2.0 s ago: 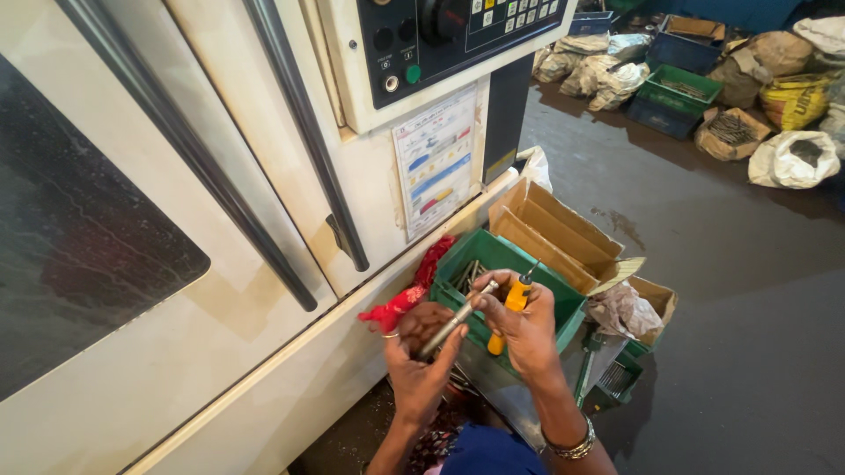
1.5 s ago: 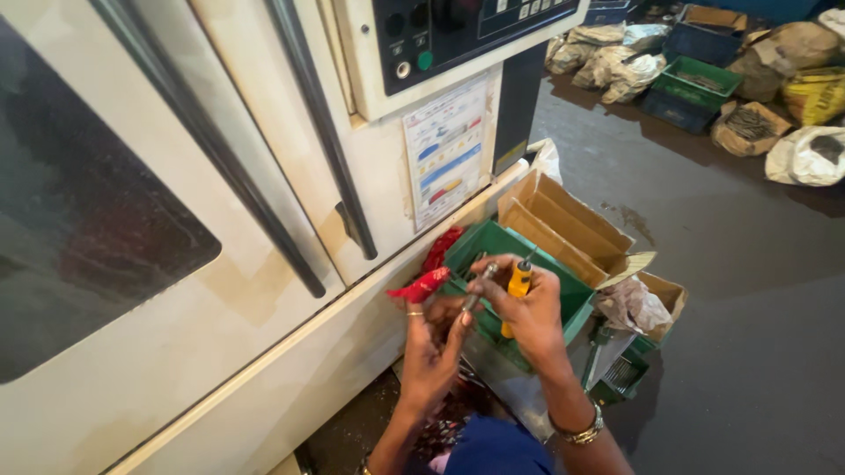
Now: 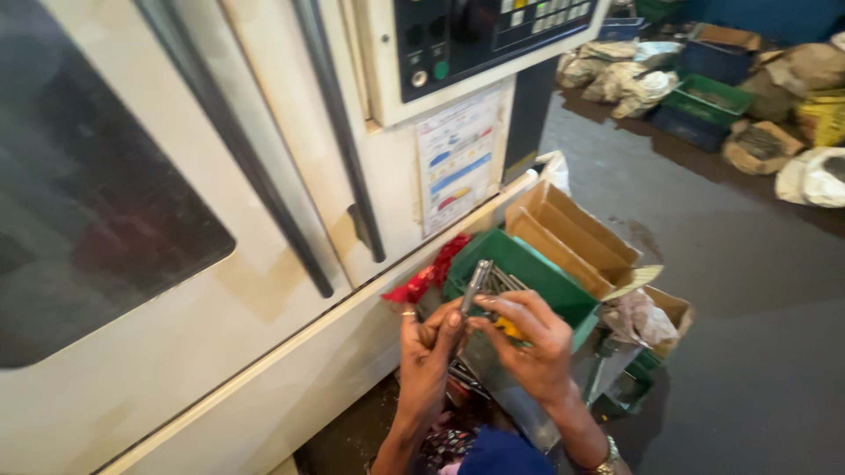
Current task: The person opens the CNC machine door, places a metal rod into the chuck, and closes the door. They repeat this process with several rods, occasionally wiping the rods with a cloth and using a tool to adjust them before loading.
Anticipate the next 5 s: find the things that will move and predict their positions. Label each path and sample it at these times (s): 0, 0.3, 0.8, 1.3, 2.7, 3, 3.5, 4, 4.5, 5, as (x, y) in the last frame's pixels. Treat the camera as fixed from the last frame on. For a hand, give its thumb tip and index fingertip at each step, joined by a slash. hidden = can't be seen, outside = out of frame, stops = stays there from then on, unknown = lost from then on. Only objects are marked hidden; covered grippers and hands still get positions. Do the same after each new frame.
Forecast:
hollow steel rod: (467, 301) (475, 295) (471, 317) (460, 336) (464, 310) stops
yellow-handled deburring tool: (507, 326) (516, 325) (515, 335) (507, 349) hidden hidden hidden (507, 357) stops
left hand: (456, 313)/(459, 298) (455, 321)/(448, 305) (460, 328)/(442, 295) (448, 336)/(429, 303) (448, 325)/(434, 292) (452, 327)/(429, 293) (459, 327)/(443, 292) (455, 336)/(444, 299) (466, 337)/(453, 309) (476, 336)/(450, 304)
right hand: (475, 321)/(486, 298) (478, 316)/(488, 295) (477, 325)/(476, 292) (464, 352)/(465, 316) (485, 346)/(477, 327) (482, 340)/(480, 321) (485, 341)/(484, 323) (482, 344)/(483, 328) (483, 338)/(487, 327) (483, 337)/(487, 323)

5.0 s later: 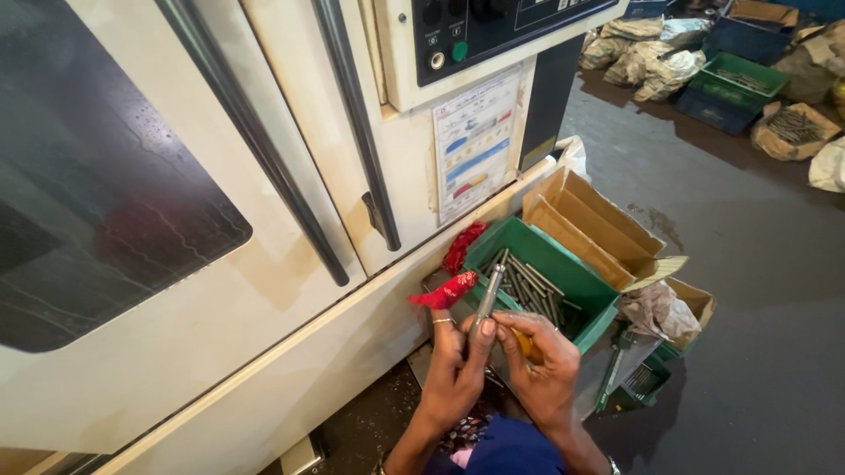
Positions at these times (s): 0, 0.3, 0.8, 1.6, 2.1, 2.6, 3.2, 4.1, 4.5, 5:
hollow steel rod: (486, 302) (490, 304) (493, 306) (487, 314) (487, 301) (504, 306) (520, 299) (449, 329) (434, 348) (484, 370)
yellow-handled deburring tool: (524, 344) (529, 345) (530, 352) (526, 340) (524, 334) (568, 309) (577, 311) (670, 363) (638, 371) (572, 388)
left hand: (492, 327)/(465, 293) (491, 329)/(469, 293) (495, 328)/(481, 313) (477, 326)/(477, 316) (470, 311)/(479, 301) (495, 323)/(448, 285) (511, 331)/(472, 278) (460, 341)/(440, 315) (445, 346)/(434, 331) (482, 371)/(462, 335)
right hand: (499, 328)/(504, 314) (502, 330)/(507, 316) (505, 333)/(510, 319) (530, 312)/(534, 297) (487, 318)/(481, 309) (551, 273)/(534, 272) (547, 277)/(540, 268) (715, 343)/(703, 334) (556, 370)/(558, 376) (475, 384)/(472, 366)

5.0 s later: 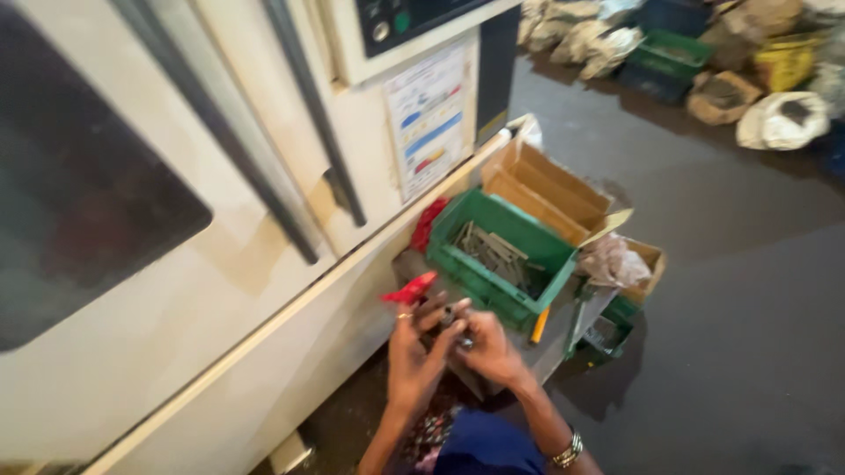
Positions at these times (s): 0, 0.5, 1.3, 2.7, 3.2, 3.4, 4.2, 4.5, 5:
hollow steel rod: (456, 326) (445, 347) hidden (439, 314) (446, 322) (449, 352) (413, 265) stops
left hand: (453, 323)/(432, 294) (441, 344)/(428, 315) (357, 332)/(332, 307) (445, 311)/(442, 283) (451, 330)/(443, 299) (456, 371)/(440, 337) (297, 288)/(282, 256) (277, 306)/(269, 287) (265, 311)/(257, 296)
right hand: (450, 343)/(446, 327) (436, 321)/(417, 297) (456, 306)/(452, 295) (445, 291)/(423, 269) (437, 291)/(418, 278) (438, 391)/(435, 369) (428, 256)/(402, 257) stops

